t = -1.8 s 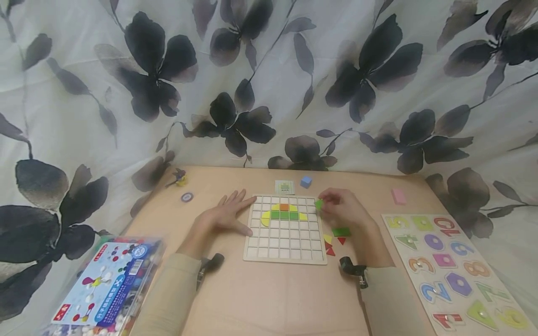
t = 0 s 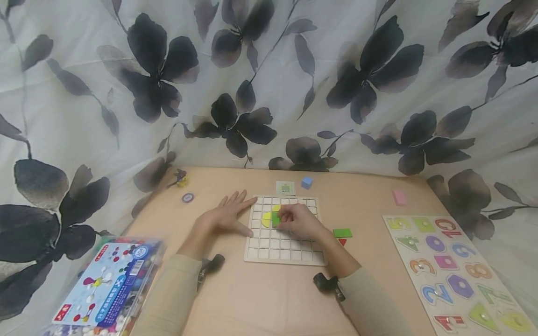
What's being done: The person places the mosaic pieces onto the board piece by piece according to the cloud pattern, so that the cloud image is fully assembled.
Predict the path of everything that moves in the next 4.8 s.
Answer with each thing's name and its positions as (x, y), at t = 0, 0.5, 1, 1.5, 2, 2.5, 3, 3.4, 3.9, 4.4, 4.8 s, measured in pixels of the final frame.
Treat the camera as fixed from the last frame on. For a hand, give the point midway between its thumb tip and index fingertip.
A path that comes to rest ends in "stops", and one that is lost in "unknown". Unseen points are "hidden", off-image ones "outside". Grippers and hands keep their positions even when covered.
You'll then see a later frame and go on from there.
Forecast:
green square tile: (338, 233) (338, 233) (338, 233) (338, 233) (338, 233) (338, 233) (338, 233) (338, 233) (338, 233) (337, 229) (334, 217)
right hand: (275, 225) (275, 227) (276, 229) (276, 229) (289, 213) (311, 205) (330, 207) (335, 226) (336, 235) (335, 231) (334, 218)

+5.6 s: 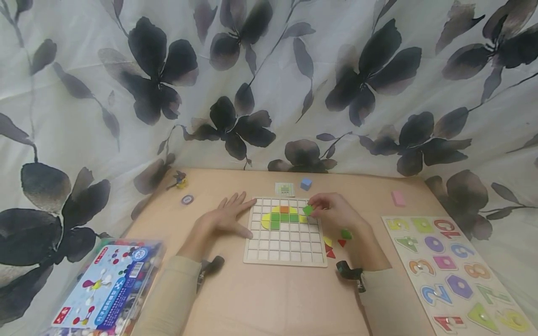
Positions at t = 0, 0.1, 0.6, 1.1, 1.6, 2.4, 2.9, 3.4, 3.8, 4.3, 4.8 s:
green square tile: (308, 210) (305, 212) (286, 220) (284, 225) stops
right hand: (308, 210) (305, 212) (287, 223) (284, 228) (284, 229) (299, 218) (329, 216) (342, 228) (344, 235) stops

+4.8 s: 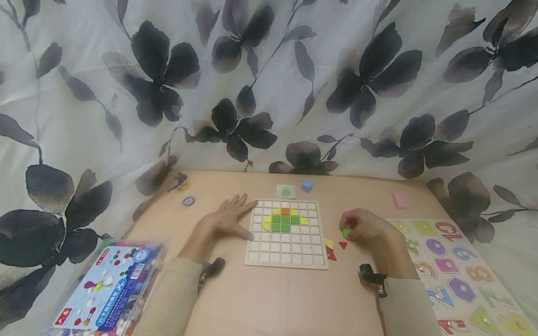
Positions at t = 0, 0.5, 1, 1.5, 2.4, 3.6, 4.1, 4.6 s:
green square tile: (346, 232) (345, 231) (332, 221) (316, 213) (295, 226) stops
right hand: (344, 235) (343, 232) (334, 220) (316, 214) (293, 229) (311, 228) (327, 242) (328, 244)

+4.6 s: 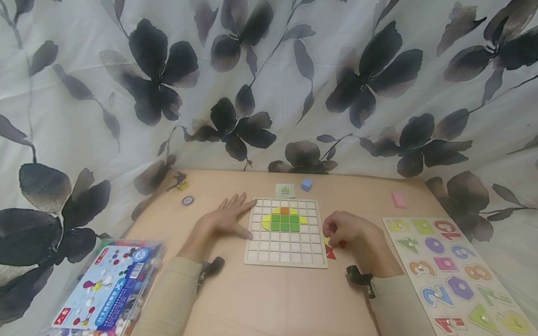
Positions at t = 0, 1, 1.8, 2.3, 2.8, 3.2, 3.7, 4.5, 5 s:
yellow triangle tile: (327, 240) (328, 238) (328, 234) (321, 222) (309, 220) (305, 224) stops
right hand: (327, 243) (327, 242) (327, 239) (320, 224) (307, 221) (302, 225) (302, 229) (301, 230) (304, 224)

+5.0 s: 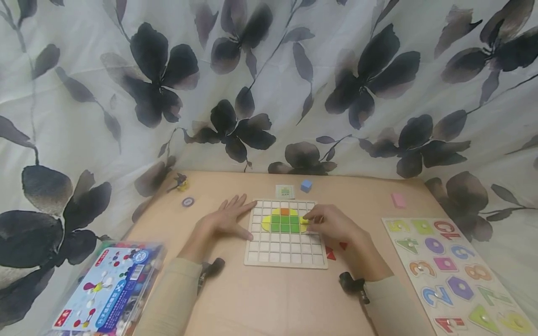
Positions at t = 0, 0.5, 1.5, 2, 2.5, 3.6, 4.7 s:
red triangle tile: (343, 245) (343, 245) (341, 244) (340, 245) (337, 241) (318, 225) (278, 227)
right hand: (304, 225) (324, 225) (338, 247) (337, 247) (335, 246) (317, 227) (274, 232)

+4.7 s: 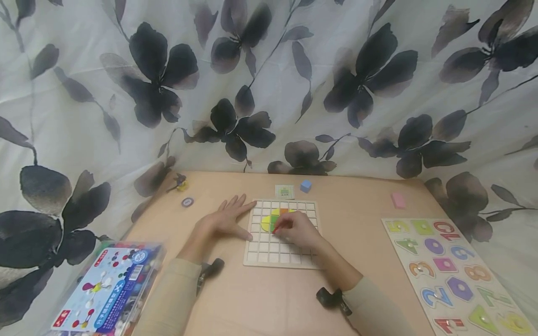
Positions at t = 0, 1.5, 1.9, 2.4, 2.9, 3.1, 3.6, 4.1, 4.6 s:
red triangle tile: (277, 227) (275, 237) stops
right hand: (273, 232) (271, 242) (270, 242) (275, 230) (301, 220) (307, 222) (324, 238) (330, 253) (330, 250)

